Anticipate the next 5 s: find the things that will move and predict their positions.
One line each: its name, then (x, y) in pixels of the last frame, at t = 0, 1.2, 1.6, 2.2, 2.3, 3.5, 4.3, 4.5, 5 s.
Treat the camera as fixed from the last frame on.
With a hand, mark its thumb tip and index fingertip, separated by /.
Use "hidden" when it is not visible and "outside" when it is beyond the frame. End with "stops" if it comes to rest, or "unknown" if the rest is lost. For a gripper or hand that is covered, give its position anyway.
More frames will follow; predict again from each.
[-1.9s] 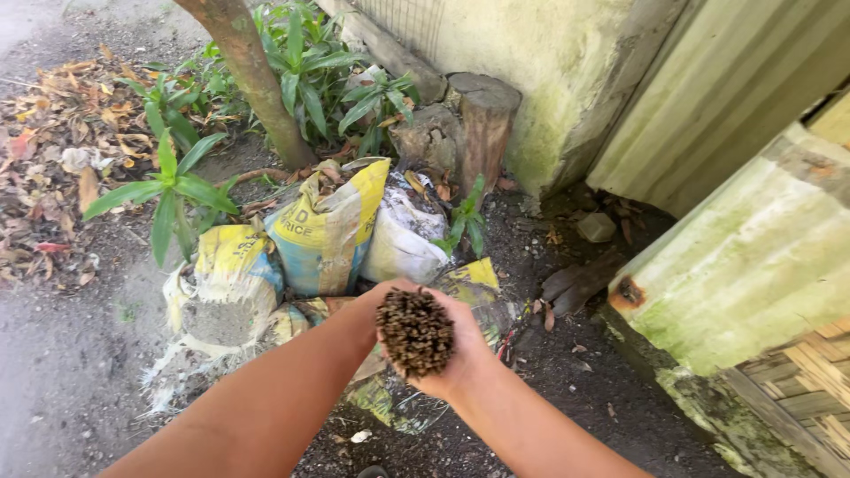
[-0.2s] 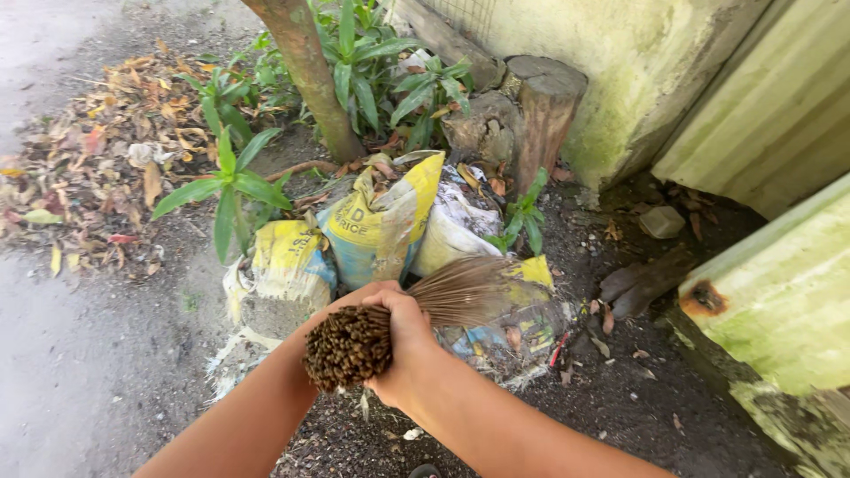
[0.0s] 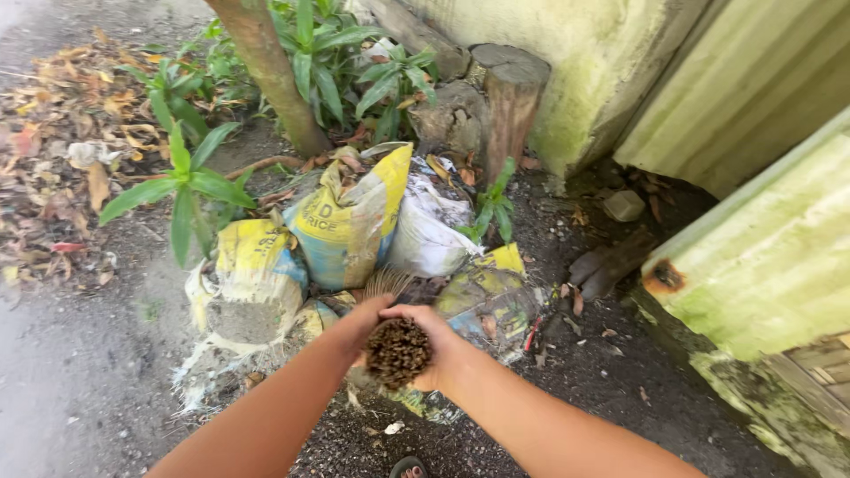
brown stick broom with black band: (394, 335) (386, 309) (412, 342) (407, 349) (407, 352) (422, 340) (421, 333) (398, 349) (410, 328)
left hand: (394, 294)/(407, 312) (382, 300)/(393, 304) (417, 317)/(428, 339) (413, 322)/(424, 337) (416, 327)/(427, 345) (428, 327)/(430, 325) (423, 313)/(428, 327) (399, 315)/(406, 329) (402, 320)/(410, 332)
right hand: (388, 308)/(381, 323) (346, 309)/(359, 316) (405, 331)/(391, 347) (401, 331)/(387, 345) (401, 337)/(390, 350) (414, 339)/(377, 340) (409, 326)/(389, 337) (396, 328)/(381, 348) (391, 335)/(373, 348)

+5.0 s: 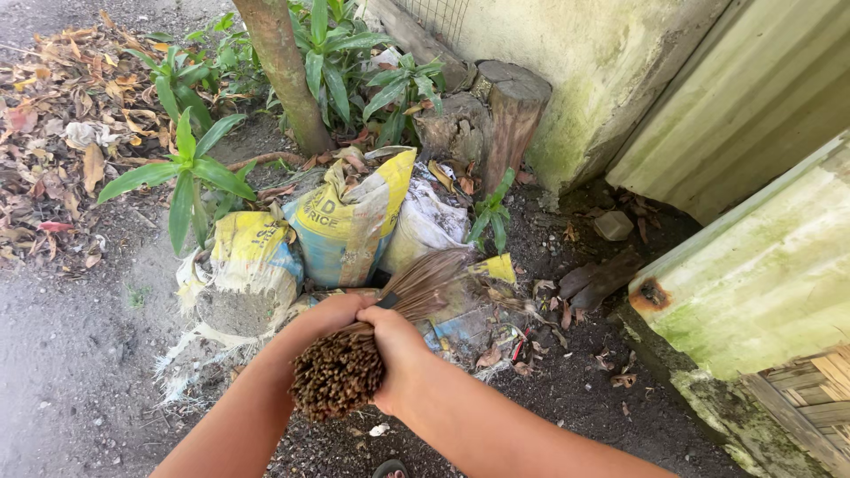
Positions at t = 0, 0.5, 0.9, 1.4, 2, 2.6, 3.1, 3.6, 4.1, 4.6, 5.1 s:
brown stick broom with black band: (381, 312) (405, 315) (414, 339) (423, 234) (389, 216) (415, 239) (428, 179) (376, 222) (376, 221) (394, 221) (421, 245)
left hand: (373, 306)/(381, 318) (398, 309)/(407, 322) (410, 324)/(414, 342) (415, 224)/(430, 233) (386, 196)/(397, 210) (418, 223)/(427, 241) (418, 160)/(430, 173) (371, 215)/(383, 217) (370, 212)/(381, 219) (381, 209)/(388, 198) (409, 236)/(410, 224)
right hand: (364, 316)/(345, 328) (382, 322)/(389, 321) (403, 336)/(383, 347) (400, 245)/(402, 243) (381, 216)/(353, 238) (417, 240)/(392, 256) (406, 191)/(398, 188) (358, 248)/(364, 232) (368, 234)/(355, 254) (367, 247)/(385, 224) (393, 266)/(409, 251)

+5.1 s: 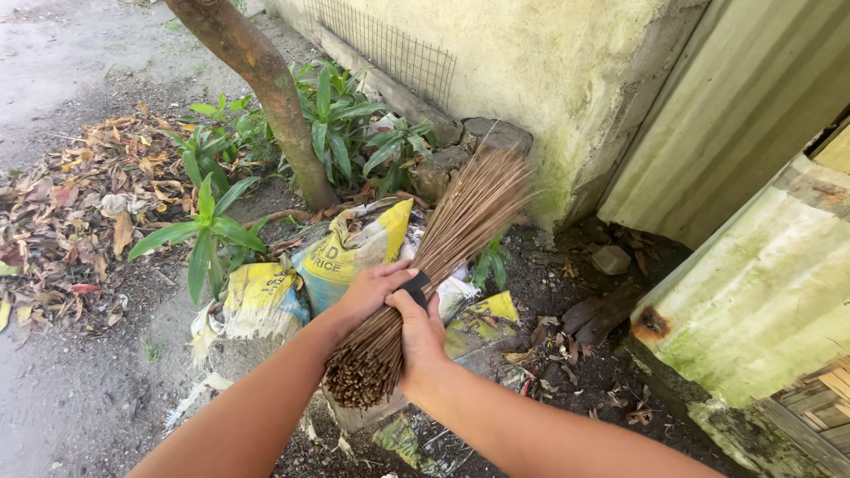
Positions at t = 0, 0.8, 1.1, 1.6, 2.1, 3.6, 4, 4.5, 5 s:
brown stick broom with black band: (421, 279) (456, 280) (439, 281) (449, 265) (450, 270) (522, 328) (613, 358) (718, 373) (719, 273)
left hand: (410, 272)/(411, 263) (451, 275)/(444, 266) (442, 272)/(442, 288) (443, 253)/(444, 260) (458, 253)/(456, 268) (528, 318)/(517, 328) (616, 340)/(612, 359) (714, 353)/(704, 373) (723, 255)/(657, 252)
right hand: (394, 295)/(409, 283) (438, 294)/(440, 290) (440, 284)/(418, 299) (436, 269)/(413, 285) (450, 259)/(430, 266) (539, 326)/(511, 334) (649, 358)/(622, 371) (784, 382)/(746, 395) (777, 275)/(745, 290)

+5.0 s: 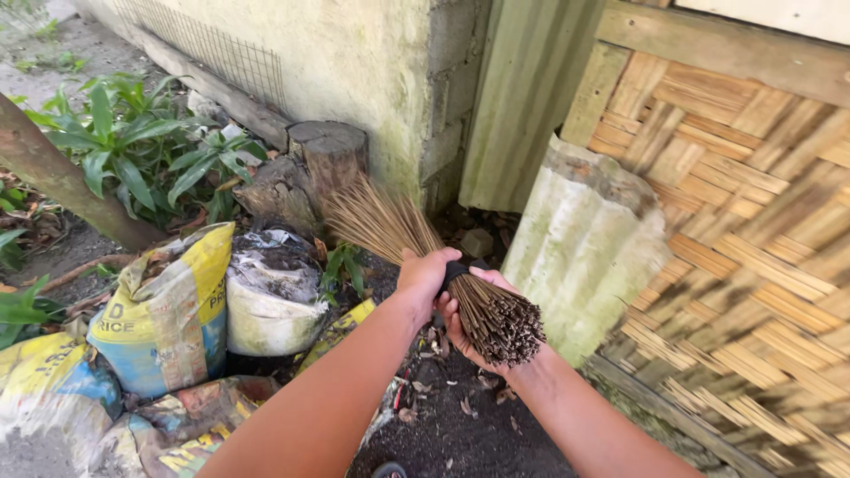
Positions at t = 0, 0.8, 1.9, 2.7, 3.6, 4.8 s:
brown stick broom with black band: (445, 272) (459, 318) (507, 233) (418, 260) (412, 235) (462, 228)
left hand: (452, 252)/(413, 254) (466, 307)/(467, 323) (476, 202)/(483, 213) (418, 240)/(431, 256) (413, 225)/(419, 236) (449, 208)/(455, 221)
right hand: (477, 269)/(450, 291) (486, 305)/(472, 321) (544, 223)/(526, 248) (419, 245)/(409, 260) (408, 209)/(402, 220) (463, 187)/(457, 198)

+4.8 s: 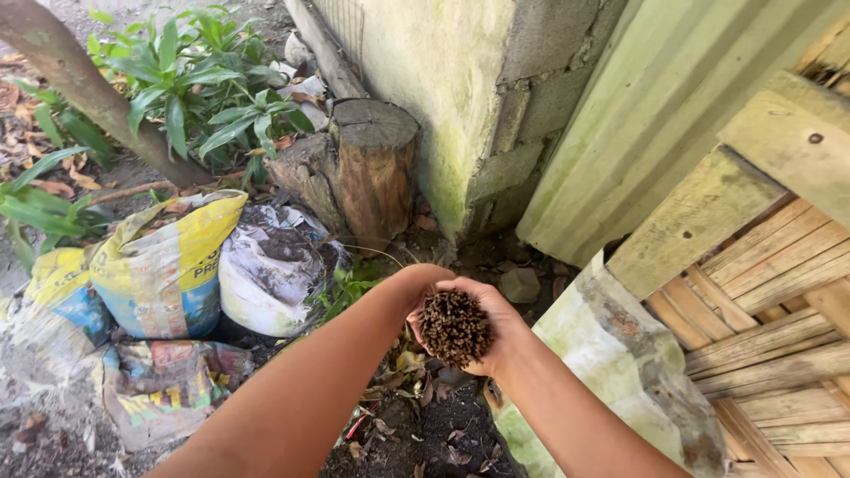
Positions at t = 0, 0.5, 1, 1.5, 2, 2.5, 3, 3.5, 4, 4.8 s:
brown stick broom with black band: (449, 319) (473, 208) (457, 217) (468, 226) (441, 236) (458, 264) (493, 277) (492, 330) (511, 369) (449, 459)
left hand: (462, 270)/(463, 289) (444, 238)/(435, 250) (428, 243)/(422, 254) (405, 260)/(399, 272) (405, 259)/(401, 271) (434, 283)/(433, 294) (453, 260)/(451, 277) (448, 314)/(449, 326) (465, 327)/(467, 336) (415, 374)/(421, 382)
right hand: (447, 283)/(435, 294) (491, 189)/(479, 198) (470, 196)/(469, 211) (484, 202)/(475, 228) (452, 216)/(448, 238) (469, 250)/(466, 276) (509, 258)/(504, 277) (510, 312)/(507, 331) (510, 351)/(507, 374) (454, 435)/(452, 468)

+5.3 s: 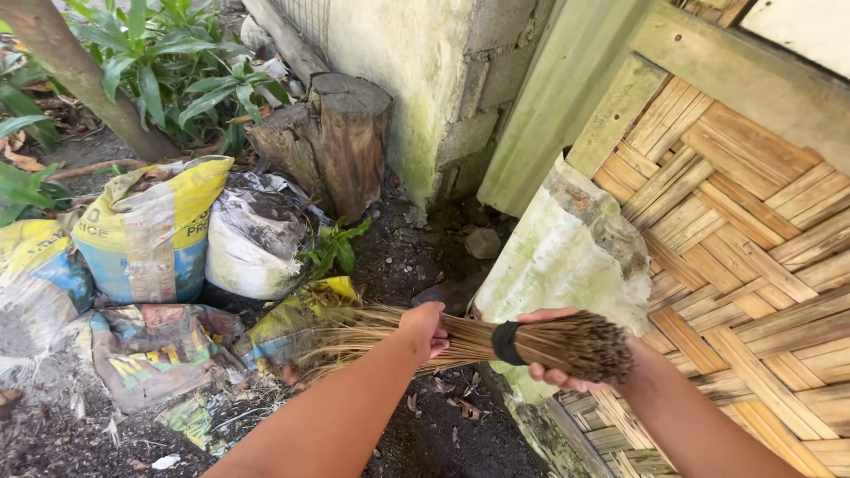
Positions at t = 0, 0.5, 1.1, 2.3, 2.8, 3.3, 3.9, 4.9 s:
brown stick broom with black band: (491, 341) (460, 325) (439, 326) (485, 337) (523, 319) (548, 398) (515, 398) (492, 419)
left hand: (439, 305)/(442, 318) (427, 305)/(430, 314) (386, 322)/(393, 329) (410, 351)/(411, 363) (460, 356)/(458, 368) (443, 391)/(447, 403) (460, 390)/(458, 403) (457, 387)/(447, 406)
right hand: (522, 319)/(513, 346) (467, 307)/(465, 339) (455, 311)/(451, 339) (495, 322)/(490, 344) (539, 309)/(528, 337) (577, 374)/(571, 404) (524, 384)/(525, 402) (505, 418)/(507, 430)

